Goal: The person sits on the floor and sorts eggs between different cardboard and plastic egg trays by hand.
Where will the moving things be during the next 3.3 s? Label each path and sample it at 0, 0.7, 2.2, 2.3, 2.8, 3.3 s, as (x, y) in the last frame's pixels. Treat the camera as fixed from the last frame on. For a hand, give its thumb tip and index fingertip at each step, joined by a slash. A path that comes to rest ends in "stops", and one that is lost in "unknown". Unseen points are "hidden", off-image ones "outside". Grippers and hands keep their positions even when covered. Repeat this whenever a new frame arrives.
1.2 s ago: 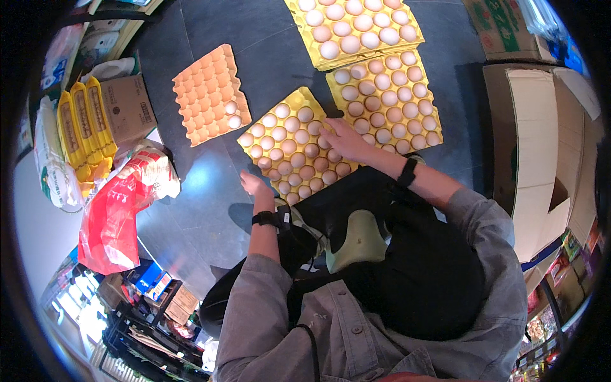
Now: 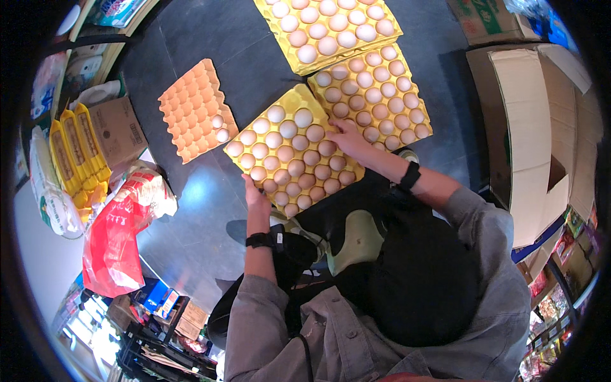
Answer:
yellow tray full of eggs: (293, 151) (372, 109) stops
left hand: (243, 174)/(258, 171) (320, 116)/(330, 114) (319, 123)/(328, 124) (318, 124)/(328, 124) (319, 124)/(328, 120) (320, 118)/(331, 117)
right hand: (326, 133)/(329, 123) (421, 91)/(416, 88) (416, 100)/(415, 95) stops

